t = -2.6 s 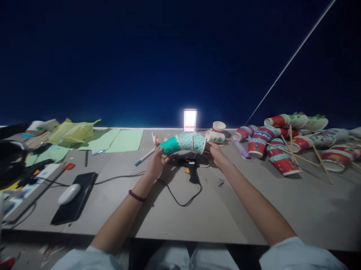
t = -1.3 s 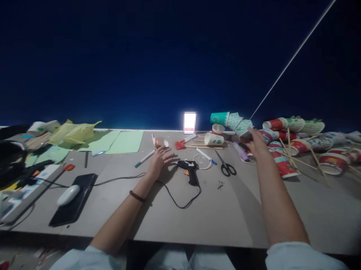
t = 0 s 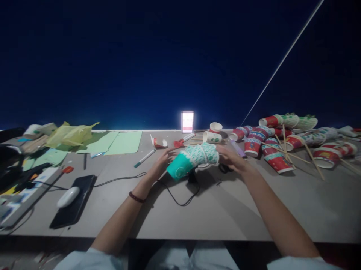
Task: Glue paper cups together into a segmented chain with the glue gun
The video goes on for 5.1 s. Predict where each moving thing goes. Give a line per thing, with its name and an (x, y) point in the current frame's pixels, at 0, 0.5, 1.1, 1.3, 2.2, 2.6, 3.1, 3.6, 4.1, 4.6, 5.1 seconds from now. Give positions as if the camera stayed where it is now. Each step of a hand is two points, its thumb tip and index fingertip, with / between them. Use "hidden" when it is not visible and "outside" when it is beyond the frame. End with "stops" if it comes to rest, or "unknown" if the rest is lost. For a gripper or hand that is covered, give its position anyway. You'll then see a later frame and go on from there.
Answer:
chain of teal and patterned paper cups: (193, 158) (178, 155) (172, 153) (173, 153) (173, 155) (175, 155) (176, 157) (177, 157) (177, 158) (178, 156) (183, 154)
black scissors: (223, 167) (220, 159) (225, 163) (228, 166) (196, 172) (196, 172) (197, 174) (197, 174) (198, 174) (199, 173) (205, 169)
left hand: (169, 154)/(176, 149) (172, 159)/(179, 155) (163, 150)/(174, 151) (165, 152)/(174, 152) (168, 155)/(174, 151) (170, 157)/(172, 147) (173, 159)/(173, 153) (173, 159)/(174, 152) (174, 159)/(175, 153) (173, 160)/(174, 152) (181, 167)/(168, 143)
right hand: (214, 148)/(210, 148) (219, 159)/(223, 161) (226, 169)/(232, 172) (230, 172)/(236, 174) (201, 181)/(206, 180) (200, 182)/(206, 181) (201, 185)/(210, 183) (201, 184)/(209, 183) (200, 184)/(209, 182) (203, 181)/(208, 180) (208, 174)/(209, 174)

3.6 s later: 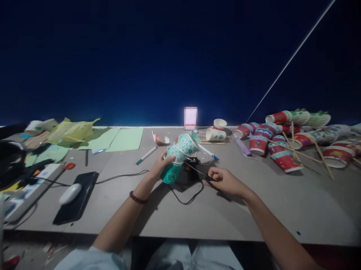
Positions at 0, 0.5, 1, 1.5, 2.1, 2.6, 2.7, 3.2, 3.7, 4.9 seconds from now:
chain of teal and patterned paper cups: (179, 154) (180, 155) (180, 153) (186, 151) (182, 154) (182, 156) (182, 156) (182, 159) (183, 161) (184, 163)
black scissors: (200, 172) (201, 172) (202, 171) (208, 167) (202, 171) (202, 170) (202, 170) (203, 172) (204, 173) (205, 173)
left hand: (175, 156)/(176, 149) (176, 157)/(177, 150) (176, 158)/(176, 149) (184, 165)/(170, 140) (183, 162)/(172, 147) (183, 165)/(171, 150) (182, 165)/(169, 150) (181, 167)/(168, 153) (185, 170)/(168, 154) (185, 170)/(170, 155)
right hand: (204, 182)/(212, 182) (203, 182)/(212, 181) (206, 179)/(211, 178) (211, 172)/(212, 172) (208, 174)/(208, 173) (207, 175)/(208, 173) (207, 175)/(208, 174) (209, 175)/(209, 172) (209, 176)/(208, 173) (208, 177)/(209, 176)

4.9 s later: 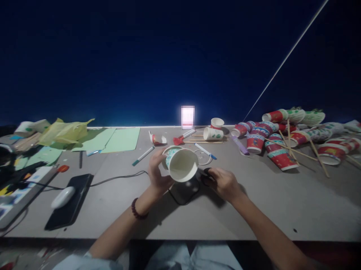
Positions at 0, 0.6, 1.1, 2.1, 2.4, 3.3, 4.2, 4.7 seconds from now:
chain of teal and patterned paper cups: (181, 164) (181, 163) (182, 160) (183, 163) (183, 163) (185, 162) (184, 154) (184, 156)
left hand: (182, 170)/(166, 156) (182, 170)/(166, 155) (180, 166)/(167, 154) (180, 167)/(168, 156) (180, 167)/(168, 157) (180, 167)/(171, 156) (182, 166)/(172, 151) (182, 166)/(172, 150)

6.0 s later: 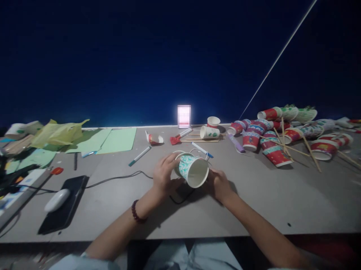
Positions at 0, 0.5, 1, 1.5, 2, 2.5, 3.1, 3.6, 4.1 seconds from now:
chain of teal and patterned paper cups: (190, 169) (189, 167) (186, 169) (183, 167) (158, 153) (156, 157) (152, 154) (152, 153) (156, 155)
black scissors: hidden hidden hidden hidden (209, 160) (218, 155) (219, 157) (218, 159) (217, 161)
left hand: (187, 176)/(181, 161) (188, 177)/(174, 150) (186, 181)/(182, 157) (182, 179)/(178, 157) (154, 149)/(159, 143) (147, 145)/(165, 147) (145, 141)/(160, 143) (145, 142)/(159, 144) (148, 143)/(160, 146)
right hand: (199, 176)/(198, 171) (201, 177)/(200, 175) (197, 180)/(200, 181) (196, 182)/(197, 179) (205, 164)/(213, 169) (219, 160)/(227, 163) (218, 163)/(225, 160) (211, 153)/(208, 153) (184, 144)/(184, 145)

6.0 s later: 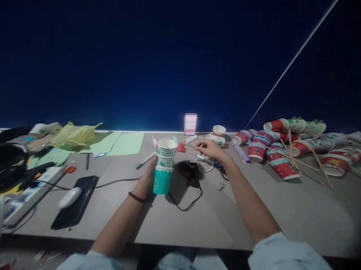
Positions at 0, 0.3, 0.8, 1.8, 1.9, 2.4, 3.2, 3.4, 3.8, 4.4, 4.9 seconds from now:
chain of teal and patterned paper cups: (165, 166) (166, 167) (168, 166) (162, 161) (159, 159) (164, 164) (162, 162) (148, 154) (154, 158) (163, 161) (164, 158)
wooden stick: (193, 147) (188, 151) (189, 152) (186, 148) (186, 147) (190, 150) (189, 150) (189, 146) (189, 147) (189, 155) (188, 156)
left hand: (159, 152)/(171, 156) (161, 153)/(172, 157) (162, 153)/(173, 156) (154, 151)/(168, 150) (149, 149)/(164, 146) (154, 154)/(170, 153) (154, 151)/(170, 150) (138, 145)/(156, 141) (144, 145)/(161, 142) (154, 150)/(168, 148) (156, 149)/(170, 149)
right hand: (195, 148)/(196, 149) (191, 155)/(189, 156) (190, 154)/(190, 156) (195, 151)/(197, 153) (199, 151)/(200, 152) (202, 153)/(203, 154) (201, 153)/(203, 155) (208, 150)/(211, 152) (209, 148)/(208, 149) (194, 147)/(193, 150) (199, 146)/(196, 145)

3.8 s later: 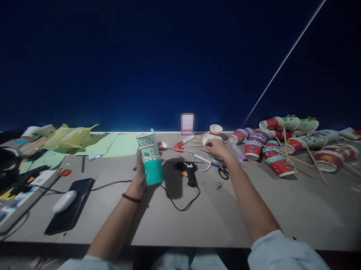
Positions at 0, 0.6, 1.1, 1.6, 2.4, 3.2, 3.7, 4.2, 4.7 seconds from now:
chain of teal and patterned paper cups: (151, 158) (159, 161) (161, 159) (159, 158) (158, 157) (157, 156) (156, 155) (160, 156) (159, 156)
wooden stick: (186, 147) (186, 155) (185, 156) (183, 154) (177, 155) (180, 153) (180, 156) stops
left hand: (140, 146)/(157, 142) (150, 150)/(165, 148) (152, 150)/(166, 149) (150, 150)/(164, 149) (152, 148)/(161, 147) (154, 151)/(149, 144) (152, 150)/(148, 144) (160, 154)/(153, 146) (155, 151)/(149, 145)
right hand: (206, 147)/(205, 148) (191, 147)/(190, 149) (196, 146)/(193, 145) (197, 154)/(198, 156) (194, 153)/(193, 157) (192, 153)/(192, 156) (189, 154)/(189, 160) (184, 158)/(183, 160) (179, 158)/(179, 160)

